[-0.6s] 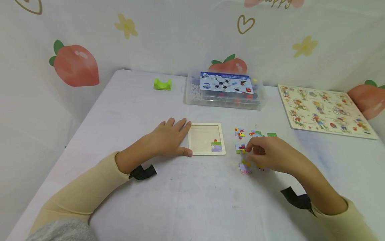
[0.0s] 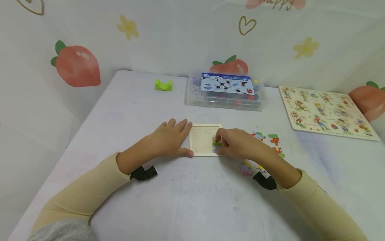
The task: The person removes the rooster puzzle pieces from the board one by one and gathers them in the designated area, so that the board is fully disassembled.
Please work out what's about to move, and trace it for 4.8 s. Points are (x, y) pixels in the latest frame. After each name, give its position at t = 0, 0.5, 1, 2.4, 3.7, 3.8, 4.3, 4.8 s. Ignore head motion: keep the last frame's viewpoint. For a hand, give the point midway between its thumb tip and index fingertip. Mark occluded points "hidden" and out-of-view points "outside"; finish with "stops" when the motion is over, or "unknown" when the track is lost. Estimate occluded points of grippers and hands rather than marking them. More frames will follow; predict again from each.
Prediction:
green and purple puzzle piece: (217, 147) (217, 147) (216, 147) (222, 150) (244, 158) (247, 159) (257, 163) (273, 169)
right hand: (216, 148) (217, 147) (217, 147) (224, 149) (247, 159) (249, 161) (261, 165) (277, 170)

